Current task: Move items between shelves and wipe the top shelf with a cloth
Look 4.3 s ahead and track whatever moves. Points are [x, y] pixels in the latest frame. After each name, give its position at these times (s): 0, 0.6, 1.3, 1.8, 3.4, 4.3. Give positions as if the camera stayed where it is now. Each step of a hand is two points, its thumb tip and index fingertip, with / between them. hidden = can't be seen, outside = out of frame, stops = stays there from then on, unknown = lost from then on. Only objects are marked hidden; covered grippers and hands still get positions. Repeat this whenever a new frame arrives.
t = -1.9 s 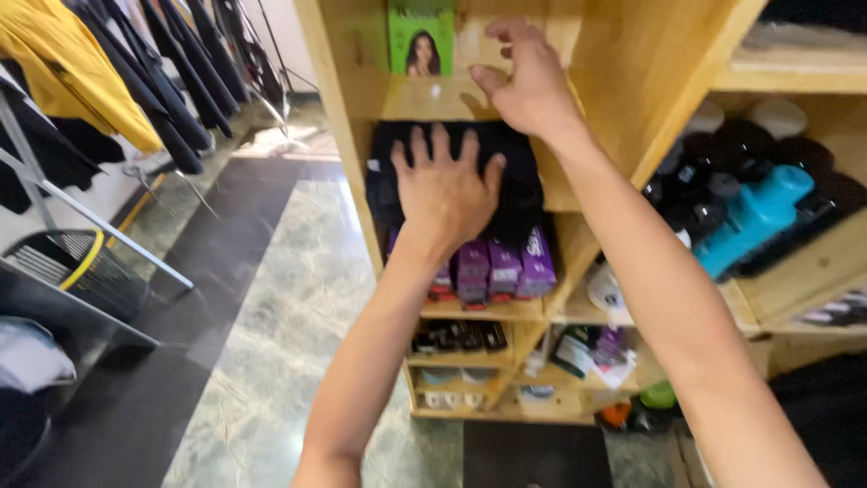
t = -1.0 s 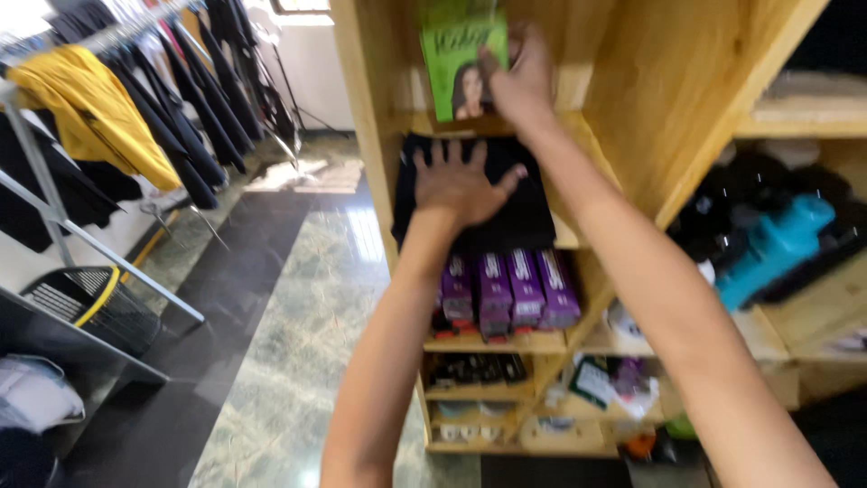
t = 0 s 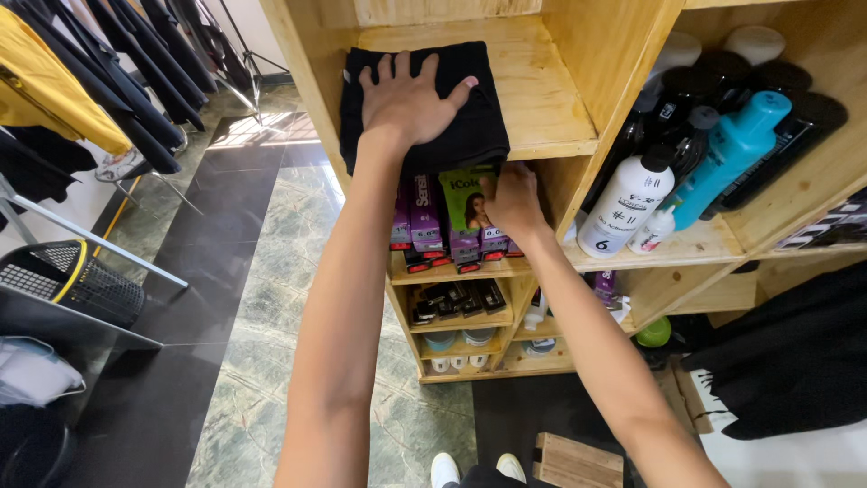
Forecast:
black folded cloth: [424, 108] [433, 131] [509, 154] [505, 329] [465, 122] [413, 58]
left hand: [473, 84]/[436, 63] [514, 162]/[478, 96] [469, 150]/[464, 73] [446, 292]/[446, 259] [399, 40]/[391, 19] [411, 52]/[405, 41]
right hand: [480, 179]/[495, 189] [528, 109]/[523, 110] [546, 100]/[534, 70] [625, 254]/[601, 228] unknown

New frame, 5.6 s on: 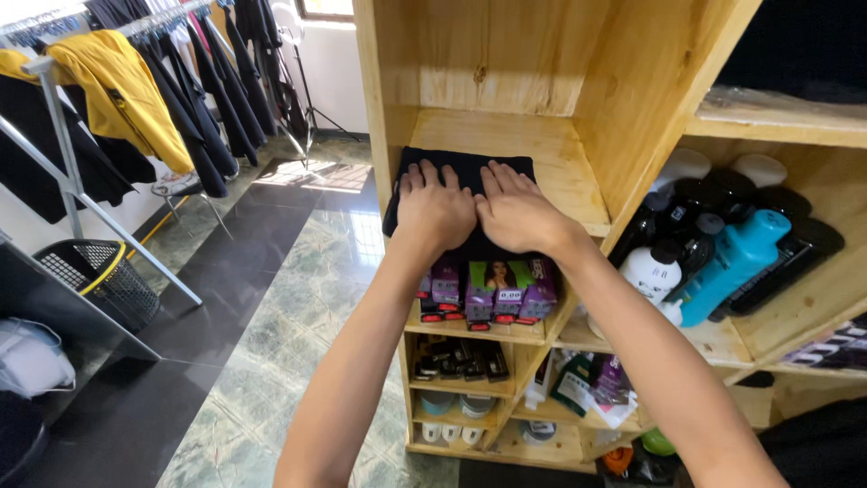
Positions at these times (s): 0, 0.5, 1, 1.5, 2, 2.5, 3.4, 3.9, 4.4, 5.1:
black folded cloth: [465, 203] [468, 147] [471, 137] [519, 132] [523, 151] [528, 203] [516, 135] [461, 128] [465, 151] [464, 188]
left hand: [467, 197]/[445, 177] [472, 143]/[447, 128] [478, 129]/[455, 109] [530, 134]/[523, 126] [536, 152]/[529, 138] [535, 210]/[532, 186] [533, 131]/[520, 118] [478, 121]/[454, 114] [474, 153]/[460, 137] [474, 185]/[453, 165]
right hand: [478, 204]/[485, 181] [473, 146]/[477, 132] [479, 127]/[488, 119] [525, 120]/[546, 119] [544, 146]/[562, 138] [554, 206]/[575, 190] [529, 126]/[551, 118] [464, 121]/[485, 110] [477, 149]/[497, 136] [482, 183]/[498, 165]

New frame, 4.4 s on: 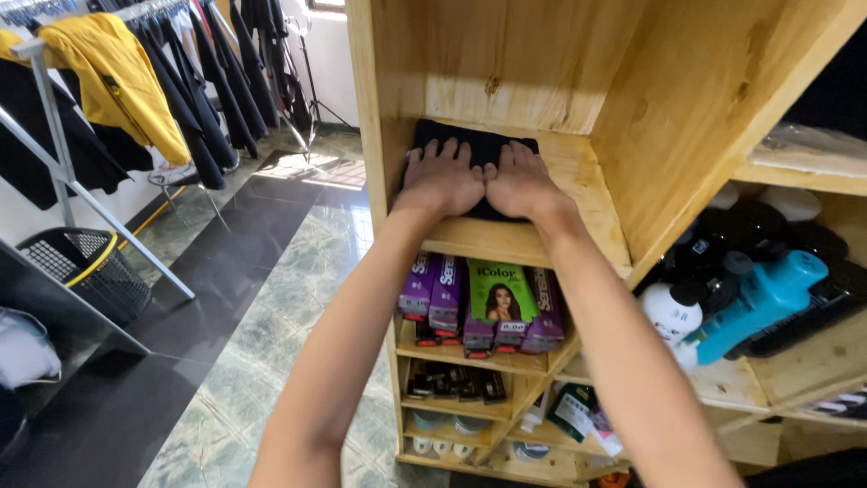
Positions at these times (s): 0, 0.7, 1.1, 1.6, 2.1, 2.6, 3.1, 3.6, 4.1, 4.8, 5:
black folded cloth: [470, 169] [468, 211] [476, 159] [480, 149] [539, 154] [537, 188] [532, 239] [529, 162] [506, 156] [477, 177] [479, 210]
left hand: [480, 174]/[466, 154] [479, 212]/[456, 186] [483, 156]/[465, 136] [501, 143]/[471, 121] [553, 156]/[539, 139] [549, 193]/[535, 169] [543, 242]/[526, 208] [538, 161]/[523, 140] [517, 154]/[499, 133] [489, 176]/[466, 155] [492, 212]/[466, 183]
right hand: [483, 168]/[505, 153] [487, 207]/[506, 186] [484, 153]/[499, 137] [488, 140]/[506, 127] [553, 144]/[577, 137] [557, 187]/[581, 173] [555, 234]/[580, 215] [541, 155]/[565, 142] [515, 145]/[536, 132] [493, 172]/[511, 155] [500, 208]/[515, 186]

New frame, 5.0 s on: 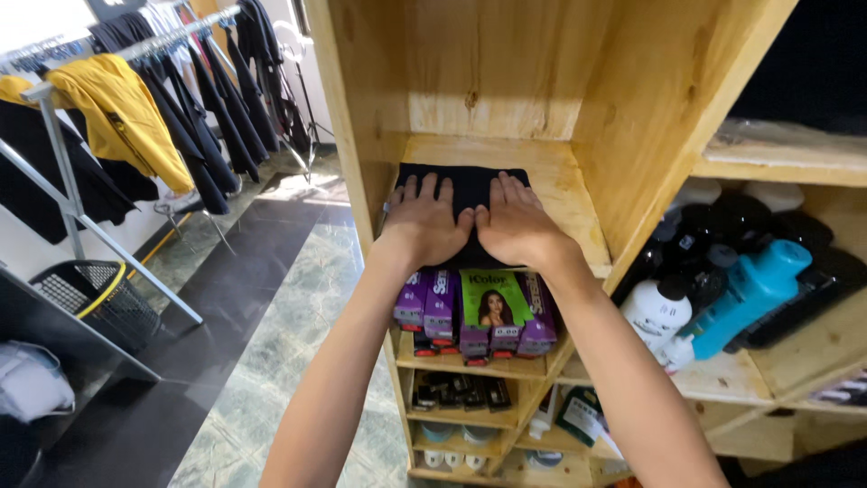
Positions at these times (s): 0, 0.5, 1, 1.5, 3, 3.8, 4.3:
black folded cloth: [461, 217] [524, 252] [519, 194] [514, 162] [457, 195] [499, 166] [518, 184]
left hand: [471, 218]/[447, 191] [536, 253]/[518, 220] [528, 190]/[516, 167] [523, 154]/[515, 138] [467, 191]/[445, 170] [505, 160]/[490, 142] [526, 181]/[516, 162]
right hand: [479, 213]/[496, 191] [545, 253]/[564, 222] [529, 186]/[555, 170] [522, 151]/[548, 138] [471, 192]/[487, 169] [506, 160]/[528, 142] [537, 183]/[561, 168]

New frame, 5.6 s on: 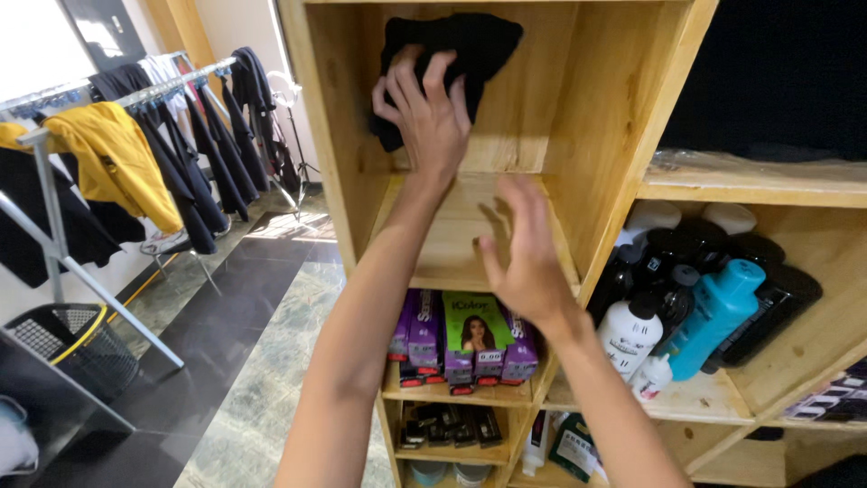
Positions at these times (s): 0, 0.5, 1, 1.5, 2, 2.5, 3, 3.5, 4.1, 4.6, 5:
black folded cloth: [442, 75] [437, 84] [492, 73] [425, 89] [508, 59] [501, 116] [459, 147] [431, 113] [444, 57] [510, 82] [494, 158]
left hand: [457, 84]/[449, 57] [481, 91]/[445, 46] [525, 88]/[526, 39] [451, 103]/[449, 61] [540, 64]/[546, 6] [520, 136]/[548, 112] [492, 177]/[497, 180] [472, 126]/[436, 77] [483, 63]/[469, 8] [532, 101]/[558, 62] [518, 183]/[533, 180]
right hand: [485, 238]/[500, 187] [478, 260]/[492, 231] [457, 257]/[477, 227] [464, 260]/[477, 244] [465, 262]/[478, 251] [466, 260]/[482, 251] [469, 264]/[479, 254] [461, 266]/[475, 257] [467, 259]/[475, 254] [467, 263]/[479, 259] [473, 277]/[481, 256]

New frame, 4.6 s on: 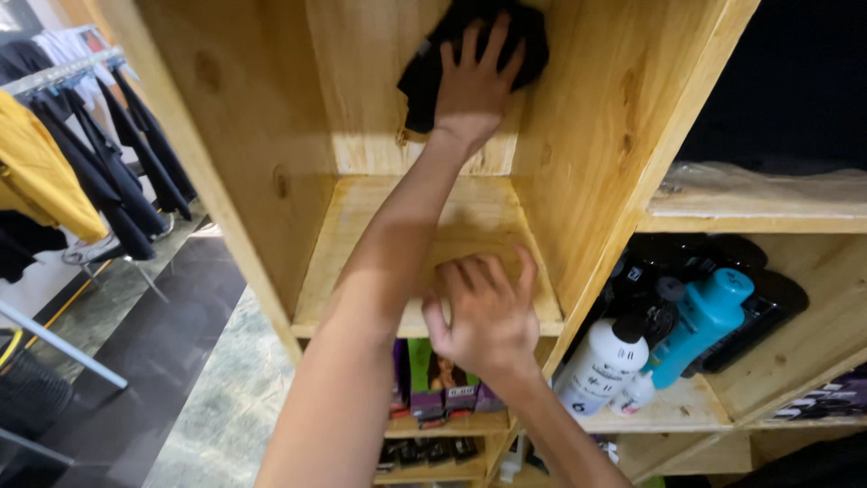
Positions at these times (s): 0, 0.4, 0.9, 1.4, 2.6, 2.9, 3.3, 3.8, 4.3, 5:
black folded cloth: [473, 65] [458, 155] [418, 267] [389, 274] [391, 232] [390, 300] [393, 249] [399, 201] [444, 203] [468, 271]
left hand: [500, 89]/[529, 42] [486, 184]/[503, 179] [461, 233]/[434, 205] [414, 277]/[399, 246] [403, 233]/[385, 206] [401, 297]/[384, 259] [398, 249]/[379, 221] [412, 192]/[387, 172] [450, 201]/[450, 184] [478, 278]/[478, 248]
right hand: [431, 298]/[445, 289] [439, 308]/[447, 280] [505, 279]/[484, 274] [424, 274]/[418, 245] [402, 244]/[417, 213] [415, 310]/[418, 265] [406, 255]/[417, 227] [407, 203]/[416, 181] [443, 200]/[470, 194] [499, 271]/[515, 241]

